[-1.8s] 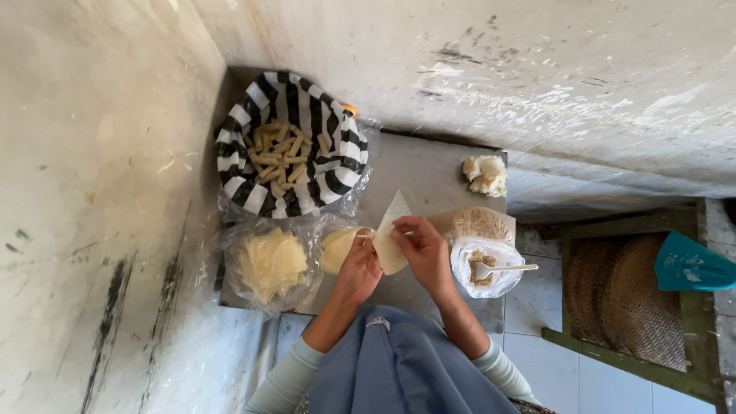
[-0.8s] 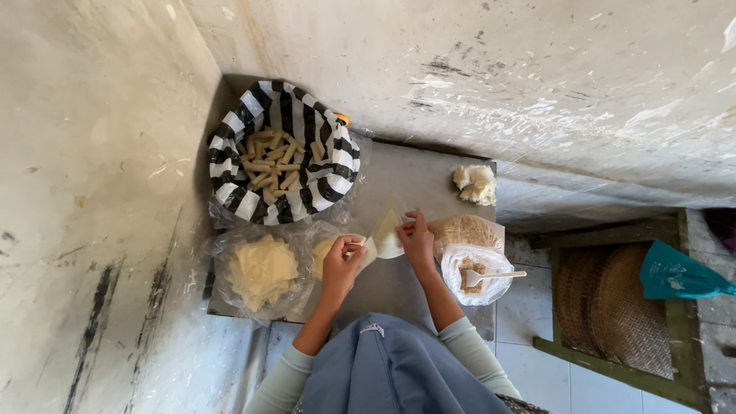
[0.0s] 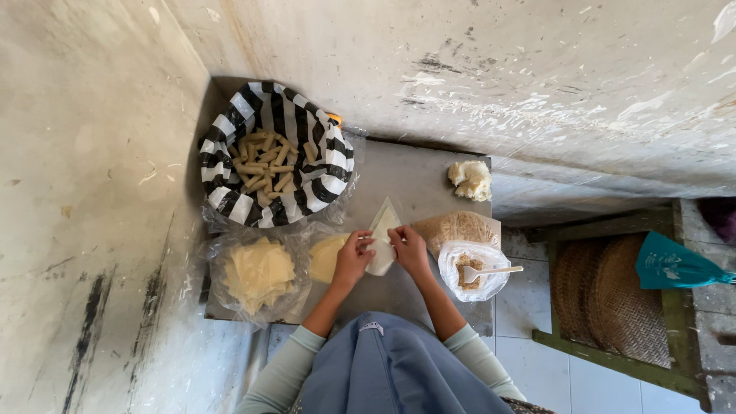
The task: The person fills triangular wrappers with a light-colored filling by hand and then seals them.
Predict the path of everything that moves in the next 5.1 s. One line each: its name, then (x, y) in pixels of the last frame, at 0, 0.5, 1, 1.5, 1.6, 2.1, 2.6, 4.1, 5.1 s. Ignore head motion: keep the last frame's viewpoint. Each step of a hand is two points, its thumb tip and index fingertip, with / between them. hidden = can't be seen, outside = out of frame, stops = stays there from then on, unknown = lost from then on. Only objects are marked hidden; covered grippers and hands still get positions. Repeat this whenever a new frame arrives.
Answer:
small stack of triangular wrappers: hidden hidden hidden hidden (336, 262) (334, 264) (373, 312) (373, 297) (342, 276)
thin triangular wrapper: hidden hidden hidden hidden hidden hidden hidden (375, 297) (379, 252)
left hand: (375, 251)/(370, 232) (380, 243)/(372, 222) (337, 245)/(336, 236) (333, 265)/(325, 247) (326, 257)/(321, 249) (316, 236)/(322, 247) (339, 262)/(383, 267) (357, 284)/(360, 268) (330, 267)/(335, 261)
right hand: (390, 231)/(391, 237) (389, 237)/(395, 238) (387, 241)/(396, 241) (360, 258)/(364, 249) (340, 265)/(348, 255) (336, 282)/(335, 274) (360, 285)/(353, 273) (384, 296)/(385, 277) (389, 251)/(401, 242)

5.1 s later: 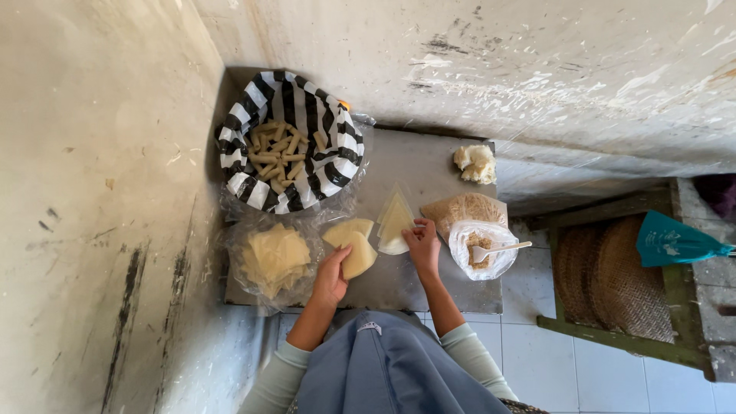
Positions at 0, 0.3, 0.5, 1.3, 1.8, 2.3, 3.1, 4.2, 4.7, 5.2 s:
small stack of triangular wrappers: (359, 255) (363, 259) (361, 253) (370, 251) (383, 264) (380, 262) (361, 258) (375, 261) (381, 250) (380, 260)
thin triangular wrapper: hidden hidden hidden hidden (388, 256) (387, 257) (398, 235) (404, 228) stops
left hand: (348, 247)/(351, 242) (356, 250)/(360, 246) (354, 247)/(358, 240) (364, 245)/(370, 236) (376, 257)/(383, 248) (373, 250)/(377, 245) (354, 251)/(357, 245) (367, 252)/(372, 246) (352, 250)/(382, 240) (339, 253)/(377, 243)
right hand: (404, 231)/(416, 222) (401, 232)/(413, 222) (401, 234)/(414, 224) (380, 258)/(384, 233) (400, 256)/(405, 243) (396, 246)/(398, 243) (410, 230)/(414, 229) (386, 256)/(386, 247) (378, 276)/(385, 253) (398, 259)/(404, 244)

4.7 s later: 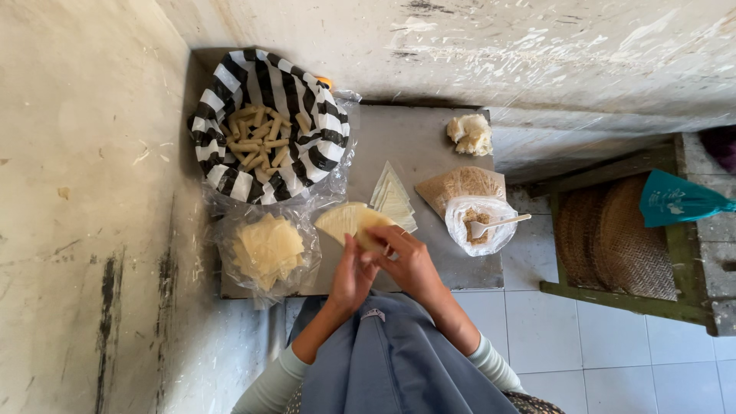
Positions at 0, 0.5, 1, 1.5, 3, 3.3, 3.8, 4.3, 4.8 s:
small stack of triangular wrappers: (371, 231) (371, 242) (367, 244) (362, 244) (356, 245) (361, 245) (364, 250) (352, 242) (353, 242)
thin triangular wrapper: hidden hidden hidden (364, 240) (390, 221) (391, 215) (391, 215) hidden hidden
thin triangular wrapper: hidden hidden hidden hidden hidden hidden (370, 243) (392, 232) (392, 231)
left hand: (342, 234)/(373, 221) (329, 237)/(369, 225) (345, 232)/(366, 233) (341, 233)/(363, 232) (342, 237)/(348, 235) (340, 234)/(354, 234) (347, 236)/(363, 238) (332, 233)/(347, 234) (332, 233)/(349, 235)
right hand: (371, 258)/(376, 234) (390, 240)/(395, 223) (381, 238)/(386, 232) (375, 239)/(374, 234) (398, 218)/(407, 209) (396, 216)/(401, 210) (381, 229)/(383, 225) (403, 226)/(406, 223) (402, 224)/(408, 221)

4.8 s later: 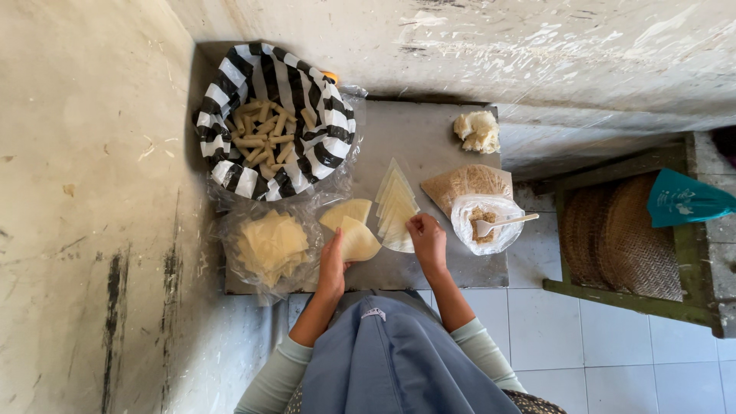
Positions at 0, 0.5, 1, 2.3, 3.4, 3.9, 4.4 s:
small stack of triangular wrappers: (358, 240) (371, 248) (371, 240) (373, 247) (350, 241) (360, 245) (364, 246)
thin triangular wrapper: hidden hidden hidden (376, 246) (399, 238) stops
left hand: (337, 231)/(354, 233) (343, 231)/(363, 232) (339, 228)/(373, 228) (366, 257)/(370, 231) (349, 238)/(346, 232) (353, 238)/(357, 234) (356, 240)/(361, 235)
right hand: (408, 223)/(413, 220) (382, 237)/(385, 229) (371, 267)/(372, 256) (382, 253)/(386, 242) (408, 230)/(411, 229) (404, 234)/(410, 230) (400, 236)/(412, 226)

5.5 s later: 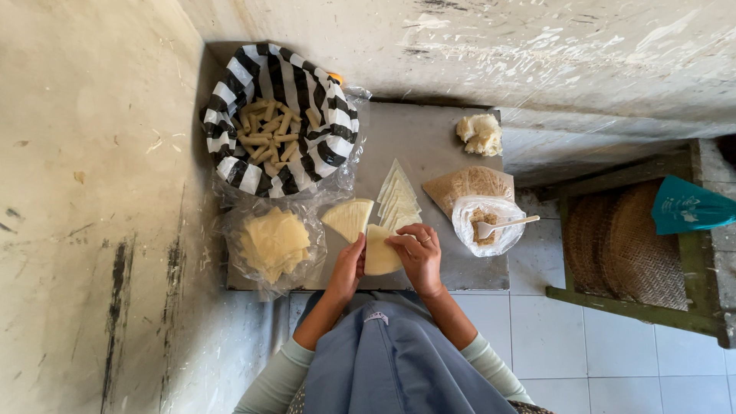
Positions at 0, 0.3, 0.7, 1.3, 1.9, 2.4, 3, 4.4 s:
small stack of triangular wrappers: (381, 252) (380, 255) (382, 258) (370, 252) (353, 243) (360, 246) (374, 252) (375, 255)
thin triangular wrapper: hidden (376, 250) (378, 255) (370, 272) (391, 246) (396, 234) stops
left hand: (358, 236)/(375, 247) (369, 246)/(376, 246) (367, 245)/(379, 245) (359, 238)/(364, 238) (339, 233)/(345, 233) (348, 236)/(354, 234) (354, 240)/(368, 242) (365, 247)/(370, 259)
right hand: (392, 242)/(395, 240) (393, 248)/(393, 243) (394, 246)/(391, 240) (395, 269)/(392, 269) (409, 243)/(416, 236) (409, 241)/(417, 228) (388, 244)/(391, 239) (384, 247)/(384, 238)

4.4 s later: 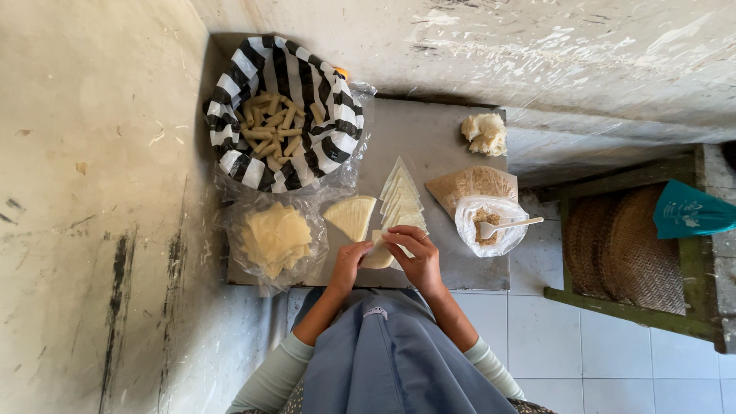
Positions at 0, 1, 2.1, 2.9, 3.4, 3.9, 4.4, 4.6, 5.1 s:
small stack of triangular wrappers: (377, 252) (378, 257) (355, 249) (362, 254) (363, 254) (366, 256) (373, 261) (369, 257) (365, 256)
thin triangular wrapper: (378, 244) (379, 245) (397, 263) (399, 258) (400, 259) (403, 265) (403, 265) hidden hidden
thin triangular wrapper: hidden hidden hidden hidden hidden hidden (385, 261) (405, 257) (398, 267)
left hand: (367, 244)/(372, 256) (368, 245)/(376, 246) (335, 239)/(344, 237) (347, 243)/(353, 239) (350, 242)/(355, 239) (355, 244)/(360, 241) (361, 249)/(369, 249) (353, 244)/(360, 243) (351, 243)/(357, 243)
right hand: (387, 244)/(387, 235) (388, 247)/(390, 243) (396, 246)/(399, 238) (402, 244)/(413, 231) (403, 245)/(416, 232) (406, 245)/(419, 232) (400, 250)/(399, 243) (424, 236)/(425, 231) (404, 259)/(413, 242)

